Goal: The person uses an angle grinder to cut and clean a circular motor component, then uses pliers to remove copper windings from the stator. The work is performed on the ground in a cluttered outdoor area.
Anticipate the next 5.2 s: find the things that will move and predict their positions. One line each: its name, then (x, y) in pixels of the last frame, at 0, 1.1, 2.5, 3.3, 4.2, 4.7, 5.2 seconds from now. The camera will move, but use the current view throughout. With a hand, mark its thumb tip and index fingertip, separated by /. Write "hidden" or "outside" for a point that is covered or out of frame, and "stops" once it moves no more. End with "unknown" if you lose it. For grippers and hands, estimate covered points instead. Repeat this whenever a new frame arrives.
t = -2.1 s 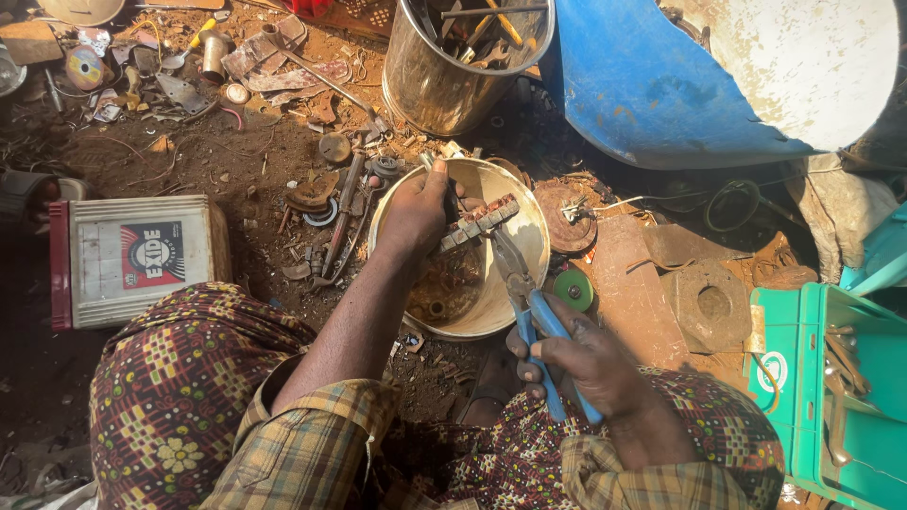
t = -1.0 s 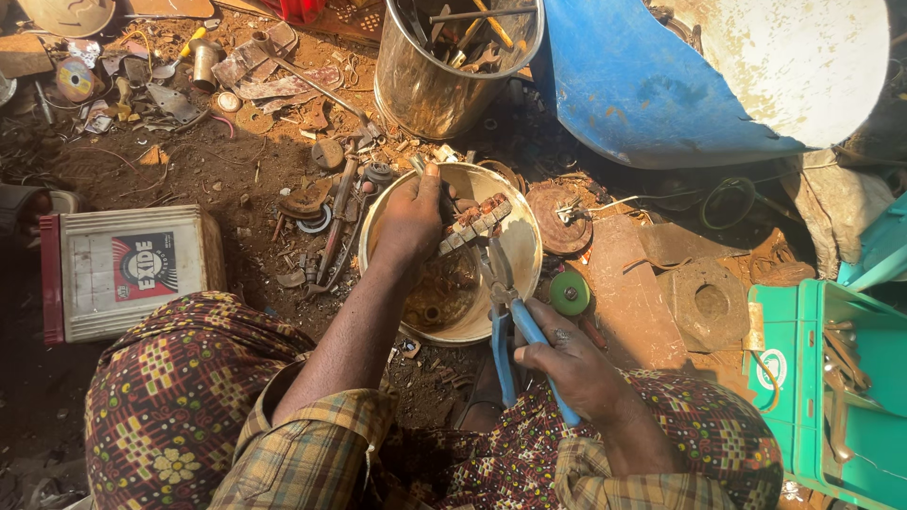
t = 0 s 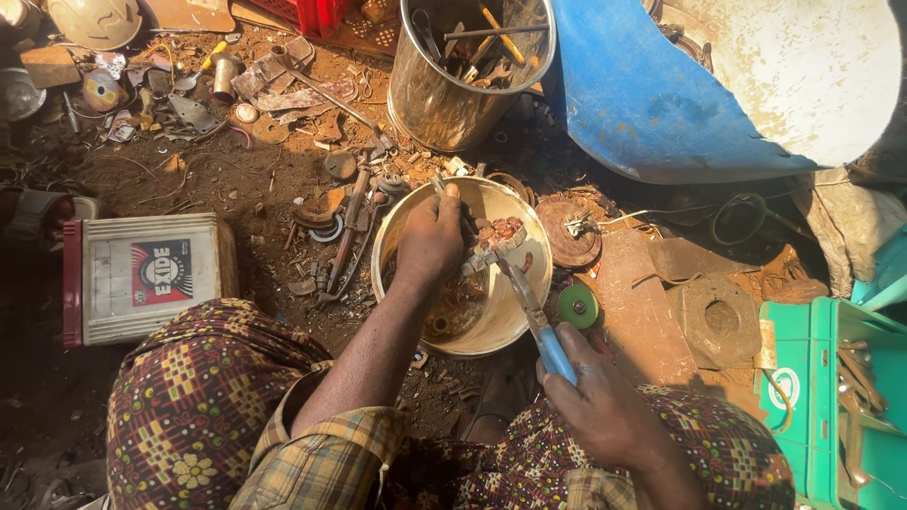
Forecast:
round motor stator with shaft and copper windings: (492, 246) (468, 223) (499, 255) (503, 271) (504, 267) stops
blue-handled pliers: (543, 330) (525, 344) (557, 343) (562, 359) (559, 363) (554, 356) (550, 363)
left hand: (453, 183)/(469, 210) (416, 175)/(446, 191) (474, 189)/(487, 213) (491, 196)/(503, 222) (486, 202)/(501, 223) (475, 195)/(487, 221) (478, 193)/(491, 221)
right hand: (552, 370)/(533, 332) (536, 368)/(520, 359) (548, 372)/(541, 363) (576, 386)/(544, 353) (572, 438)/(564, 330) (554, 431)/(527, 358) (541, 440)/(523, 361)

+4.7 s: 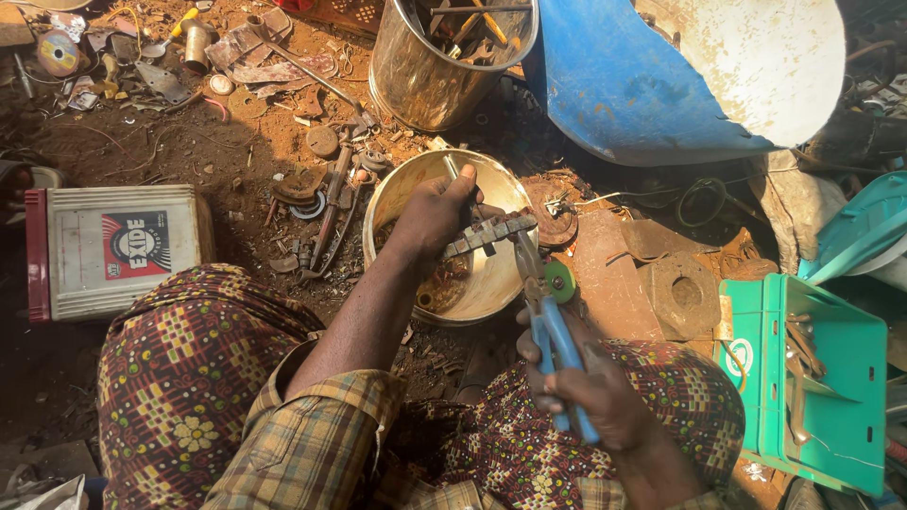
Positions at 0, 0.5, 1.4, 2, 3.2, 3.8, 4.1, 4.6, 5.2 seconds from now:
round motor stator with shaft and copper windings: (489, 232) (491, 236) (495, 246) (456, 198) (467, 229) (467, 230) (455, 230) (467, 211) (478, 209)
blue-handled pliers: (546, 319) (541, 325) (545, 335) (533, 295) (532, 219) (525, 213) (512, 218) (529, 288) (529, 275)
left hand: (469, 167)/(480, 194) (472, 164)/(483, 193) (474, 170)/(482, 199) (410, 144)/(432, 166) (429, 187)/(469, 210) (445, 214)/(460, 208) (445, 238)/(422, 209) (467, 218)/(449, 186) (475, 229)/(469, 196)
right hand: (546, 387)/(519, 322) (534, 396)/(515, 325) (537, 405)/(526, 339) (540, 333)/(522, 312) (515, 229)/(523, 210) (507, 232)/(512, 212) (498, 242)/(500, 224) (549, 340)/(519, 294) (556, 325)/(521, 284)

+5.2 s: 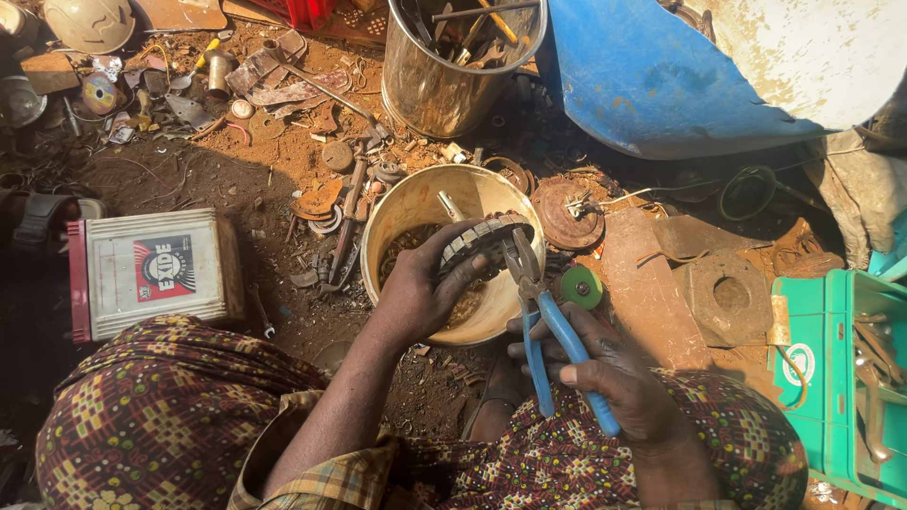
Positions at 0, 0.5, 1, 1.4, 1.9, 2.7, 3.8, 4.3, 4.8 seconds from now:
blue-handled pliers: (543, 315) (537, 316) (544, 327) (534, 325) (536, 329) (552, 330) (530, 334) (538, 333) (526, 330)
right hand: (573, 373)/(536, 321) (552, 376)/(522, 320) (560, 372)/(531, 335) (534, 370)/(522, 326) (552, 379)/(522, 314) (560, 379)/(533, 329) (522, 370)/(513, 338) (548, 376)/(514, 342) (537, 368)/(507, 339)

